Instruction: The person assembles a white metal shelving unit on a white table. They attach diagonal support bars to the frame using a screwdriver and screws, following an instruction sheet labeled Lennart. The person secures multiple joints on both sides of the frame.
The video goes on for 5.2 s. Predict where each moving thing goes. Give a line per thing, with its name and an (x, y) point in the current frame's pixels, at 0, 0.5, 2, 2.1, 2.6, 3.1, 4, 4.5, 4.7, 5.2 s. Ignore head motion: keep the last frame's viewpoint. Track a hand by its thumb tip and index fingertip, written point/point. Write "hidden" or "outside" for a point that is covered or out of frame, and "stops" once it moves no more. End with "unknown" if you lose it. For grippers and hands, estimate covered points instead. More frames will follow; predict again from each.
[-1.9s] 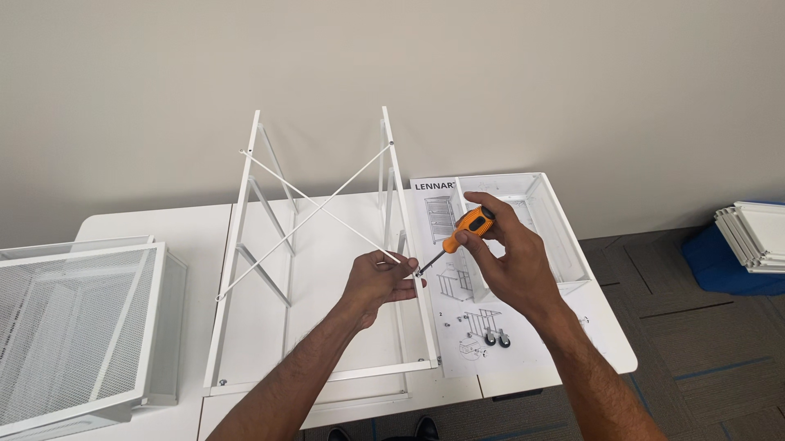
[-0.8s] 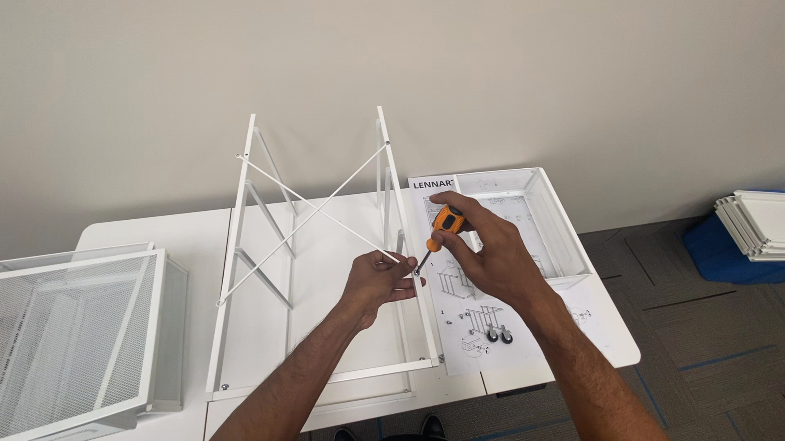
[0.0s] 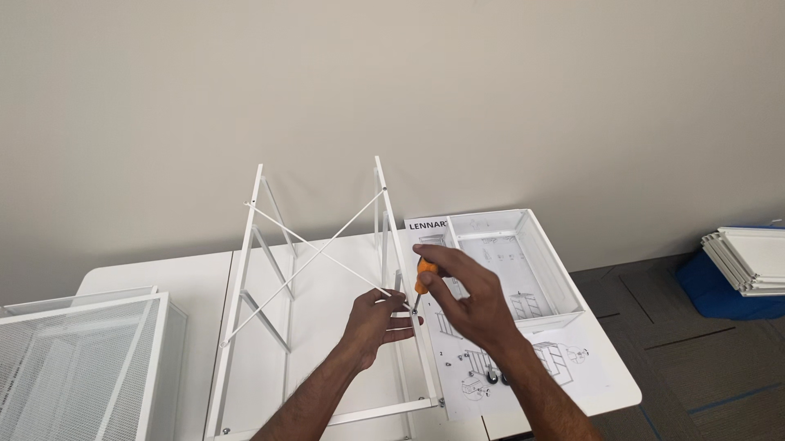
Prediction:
right hand: (426, 275)/(416, 253) (418, 269)/(418, 244) (421, 266)/(411, 249) (413, 270)/(413, 252) (417, 268)/(406, 252) (418, 267)/(413, 248) (431, 271)/(410, 252) (419, 268)/(403, 247) (413, 269)/(417, 245) (409, 276)/(419, 253)

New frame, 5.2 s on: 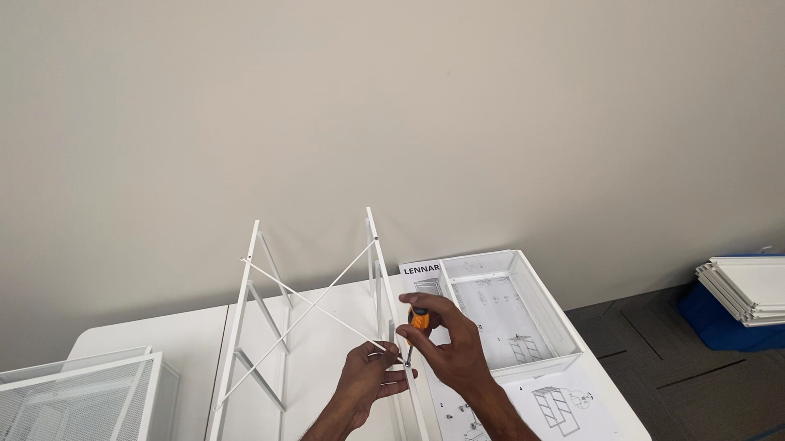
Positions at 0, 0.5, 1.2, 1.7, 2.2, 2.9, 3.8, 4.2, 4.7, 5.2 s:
right hand: (402, 329)/(410, 306) (410, 328)/(407, 309) (397, 334)/(400, 313) (402, 330)/(412, 306) (407, 328)/(408, 308) (400, 333)/(395, 314) (397, 332)/(392, 312) (411, 326)/(401, 303) (411, 329)/(400, 309) (408, 327)/(391, 300)

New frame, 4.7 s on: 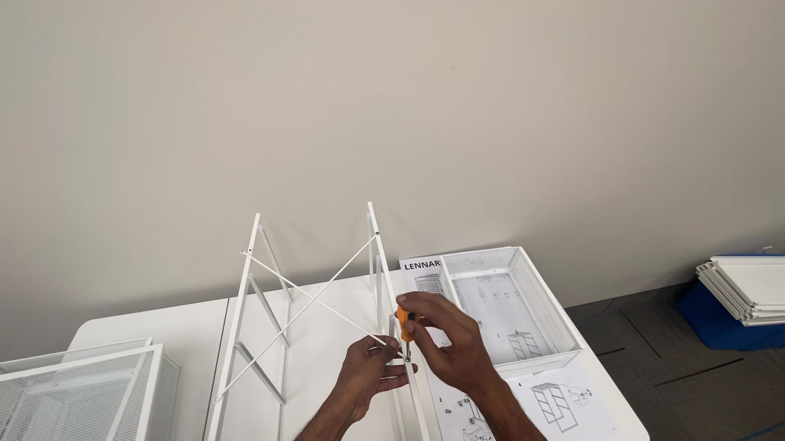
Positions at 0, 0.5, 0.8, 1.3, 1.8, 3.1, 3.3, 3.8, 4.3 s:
orange and black screwdriver: (405, 327) (406, 327) (405, 325) (409, 330) (456, 328) outside outside outside outside
left hand: (395, 340)/(398, 345) (395, 341)/(397, 344) (396, 343)/(397, 345) (398, 343)/(398, 347) (397, 338)/(403, 358) outside outside outside outside
right hand: (413, 323)/(402, 303) (410, 321)/(393, 294) (400, 322)/(392, 308) (408, 330)/(399, 308) (468, 319)/(473, 290) outside/(547, 438) outside/(541, 438) outside/(538, 440) outside/(526, 422)

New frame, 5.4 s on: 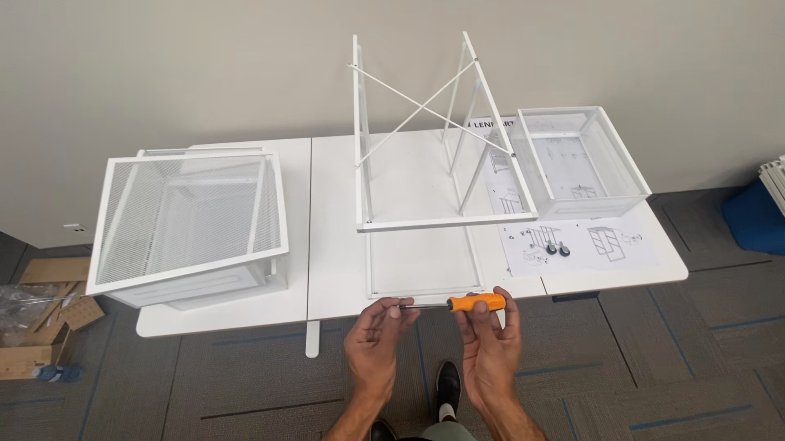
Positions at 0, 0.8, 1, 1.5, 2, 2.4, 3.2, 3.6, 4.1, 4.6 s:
orange and black screwdriver: (459, 304) (479, 243) (492, 209) (461, 165) (421, 134) (388, 117) (352, 109) (349, 110) (347, 110) (338, 103)
small silver screw: (400, 306) (433, 252) (435, 224) (398, 176) (364, 149) (353, 139) (345, 132) (346, 134) (346, 135) (342, 129)
left hand: (396, 313)/(399, 301) (413, 242)/(411, 224) (340, 200)/(336, 192) (355, 175)/(364, 173) (353, 166)/(365, 175) stops
right hand: (482, 308)/(496, 291) (506, 241)/(501, 229) (520, 205)/(523, 193) (483, 161)/(496, 150) (435, 129)/(457, 115) (394, 123)/(404, 95) (360, 111)/(345, 92) (358, 114)/(337, 91) (348, 116)/(337, 94) (332, 113)/(321, 84)

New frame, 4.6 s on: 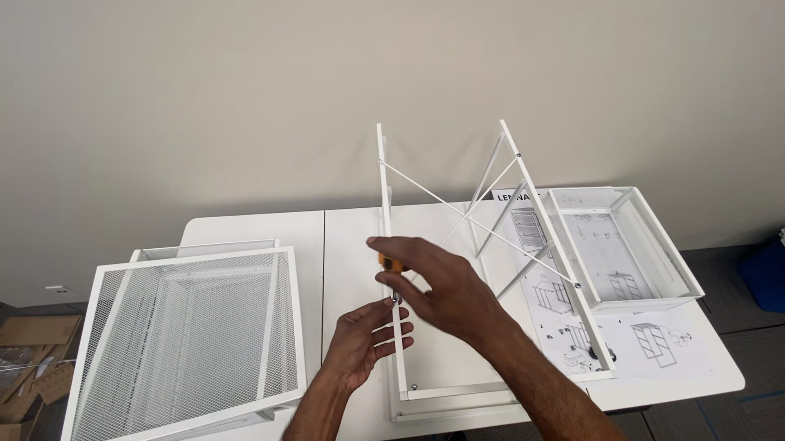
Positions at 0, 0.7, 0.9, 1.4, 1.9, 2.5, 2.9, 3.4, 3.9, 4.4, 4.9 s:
orange and black screwdriver: (391, 267) (394, 272) (398, 270) (393, 271) (402, 269) (407, 269) (404, 272) (412, 270) (396, 269) (402, 264) (399, 269)
right hand: (383, 276)/(372, 246) (407, 271)/(375, 238) (390, 274)/(378, 256) (390, 275)/(369, 256) (396, 268)/(381, 249) (388, 266)/(383, 257) (378, 280)/(380, 262) (391, 270)/(383, 256) (380, 271)/(371, 257) (389, 267)/(378, 245) (409, 262)/(380, 237)

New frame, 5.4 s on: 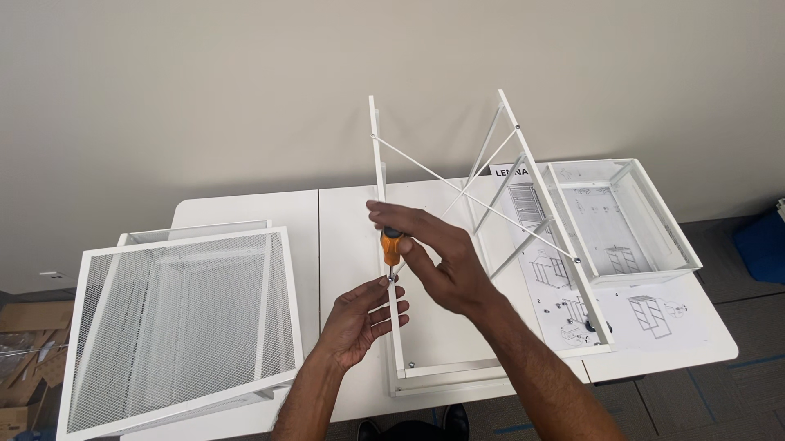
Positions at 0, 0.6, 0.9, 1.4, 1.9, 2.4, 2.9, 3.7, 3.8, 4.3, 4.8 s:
right hand: (403, 239)/(374, 218) (395, 239)/(380, 223) (384, 240)/(380, 220) (373, 253)/(373, 230) (382, 247)/(387, 222) (380, 249)/(388, 226) (377, 256)/(388, 235) (401, 243)/(369, 215) (387, 249)/(368, 226) (413, 237)/(383, 211) (383, 247)/(406, 216)

